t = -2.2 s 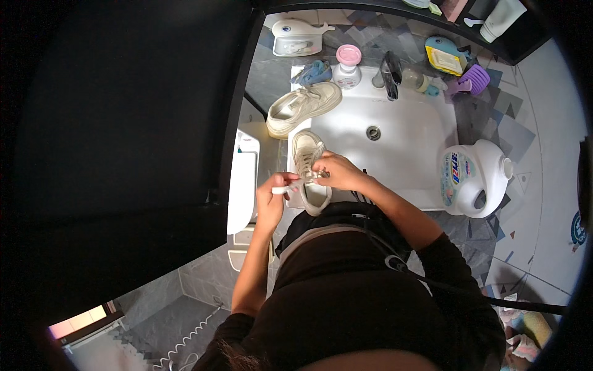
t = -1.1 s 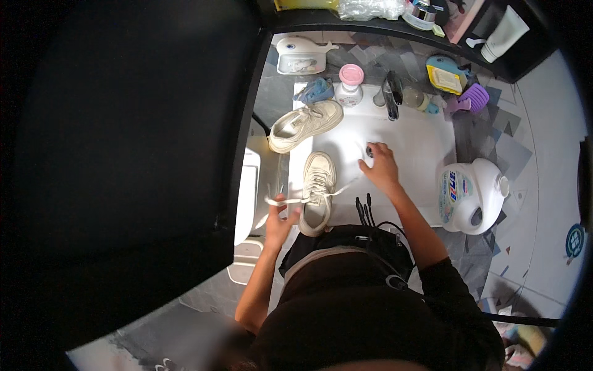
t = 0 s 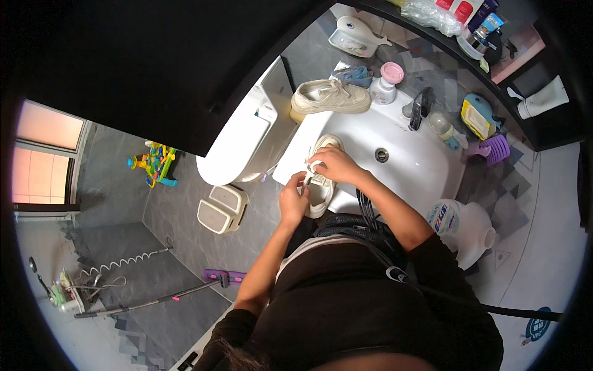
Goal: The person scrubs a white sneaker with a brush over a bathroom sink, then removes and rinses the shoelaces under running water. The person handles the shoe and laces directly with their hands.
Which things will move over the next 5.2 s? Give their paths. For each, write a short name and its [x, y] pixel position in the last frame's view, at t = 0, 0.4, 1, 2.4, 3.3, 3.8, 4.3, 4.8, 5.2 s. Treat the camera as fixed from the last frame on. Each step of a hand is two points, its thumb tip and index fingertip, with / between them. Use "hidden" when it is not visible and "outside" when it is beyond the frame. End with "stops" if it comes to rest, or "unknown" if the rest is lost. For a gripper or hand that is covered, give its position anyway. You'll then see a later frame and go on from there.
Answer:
white sneaker: [321, 177] [321, 175] [319, 178] [306, 169] stops
left hand: [307, 188]/[302, 173] [308, 178]/[302, 177] [307, 180]/[301, 178] [311, 191]/[302, 190] [306, 185]/[299, 185] stops
right hand: [316, 169]/[312, 164] [328, 150]/[328, 149] [314, 168]/[306, 164] [310, 180]/[315, 177] [304, 176]/[307, 178] [316, 164]/[325, 166] [305, 176]/[314, 186] [309, 170]/[314, 170] [320, 162]/[320, 164]

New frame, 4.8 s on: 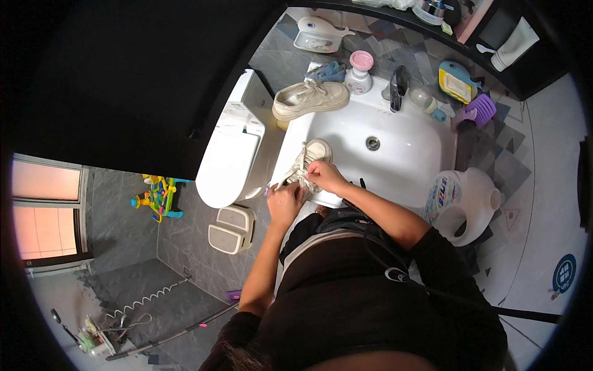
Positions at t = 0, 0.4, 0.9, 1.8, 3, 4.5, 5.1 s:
left hand: [304, 189]/[297, 189] [303, 189]/[295, 189] [299, 187]/[292, 190] [297, 187]/[291, 189] [297, 186]/[291, 187] [292, 184]/[282, 172] [291, 182]/[284, 170]
right hand: [304, 175]/[309, 173] [314, 165]/[314, 166] [317, 163]/[319, 160] [315, 165]/[319, 169] [321, 154]/[330, 157] [298, 166]/[298, 160] [298, 164]/[297, 161]

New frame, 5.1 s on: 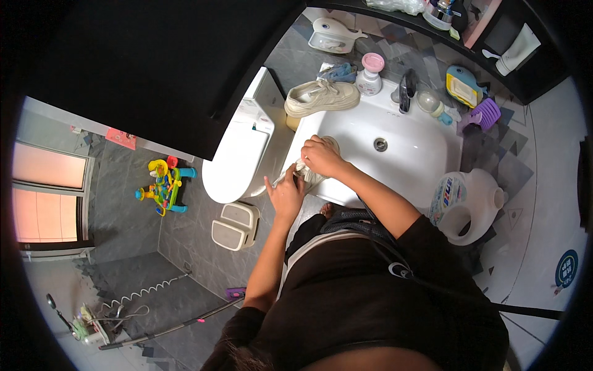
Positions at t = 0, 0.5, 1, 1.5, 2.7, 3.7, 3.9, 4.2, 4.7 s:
left hand: [300, 178]/[293, 166] [297, 178]/[292, 167] [296, 179]/[291, 167] [296, 179]/[291, 167] [297, 178]/[291, 162] [306, 181]/[298, 182] [304, 180]/[297, 181] stops
right hand: [307, 160]/[306, 157] [307, 163]/[302, 157] [311, 157]/[310, 153] [305, 159]/[301, 153] [305, 159]/[303, 159] [308, 166]/[313, 168] [312, 161]/[311, 164] [318, 158]/[317, 160] [320, 161]/[313, 155]

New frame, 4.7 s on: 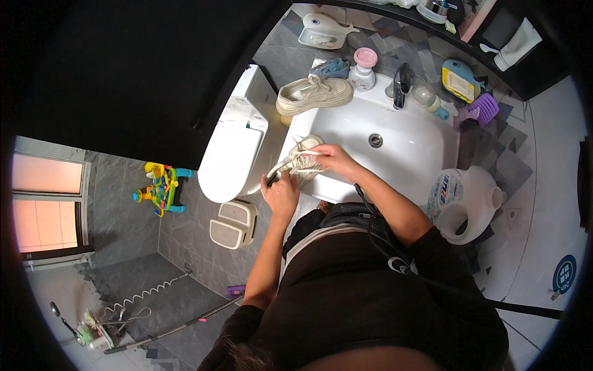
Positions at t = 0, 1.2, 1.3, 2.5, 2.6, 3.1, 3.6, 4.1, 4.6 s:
left hand: [293, 177]/[288, 177] [295, 175]/[288, 175] [295, 175]/[288, 173] [293, 163]/[285, 160] stops
right hand: [314, 160]/[306, 153] [350, 151]/[355, 147] [350, 151]/[353, 147] [313, 150]/[314, 147] [306, 153]/[306, 149] [329, 138]/[329, 133] [300, 156]/[296, 151] [333, 137]/[334, 130] [304, 152]/[301, 149]

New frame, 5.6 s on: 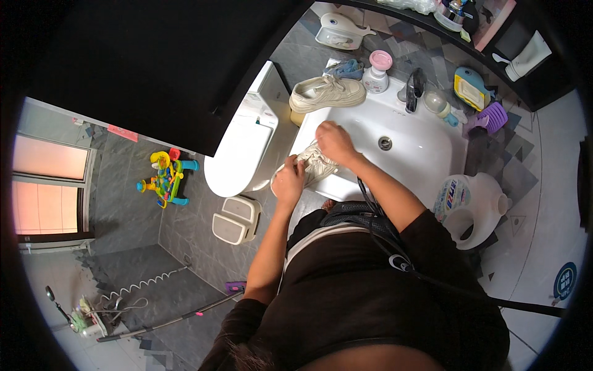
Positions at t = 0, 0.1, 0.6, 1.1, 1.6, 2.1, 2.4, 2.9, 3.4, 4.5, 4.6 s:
left hand: [302, 162]/[294, 158] [302, 162]/[293, 156] [307, 173]/[298, 156] [307, 173]/[300, 156] [307, 171]/[299, 158] stops
right hand: [322, 138]/[321, 139] [333, 130]/[333, 130] [314, 166]/[318, 164] [313, 163]/[318, 160] [317, 164]/[317, 164] [321, 168]/[319, 165] [325, 161]/[326, 157] [324, 160]/[325, 157] [316, 169]/[316, 164] [323, 165]/[323, 157] [321, 166]/[321, 158]

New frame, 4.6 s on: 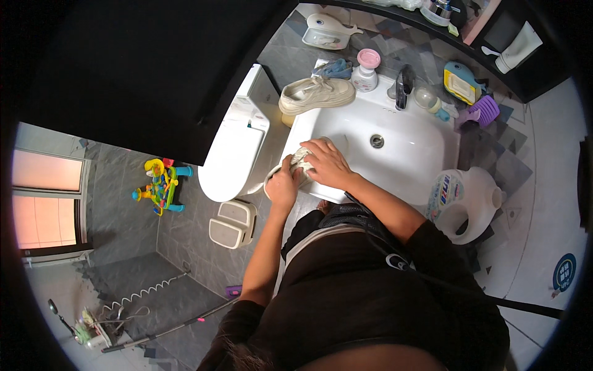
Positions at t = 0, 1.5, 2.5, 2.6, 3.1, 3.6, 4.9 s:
white shoelace: [303, 160] [314, 155] [301, 160] [301, 160] [305, 156] [315, 155] [306, 159]
right hand: [312, 167]/[312, 159] [333, 139]/[338, 137] [305, 156]/[307, 149] [305, 156]/[308, 149] [310, 153]/[308, 146] [334, 136]/[336, 131] [310, 152]/[306, 143]

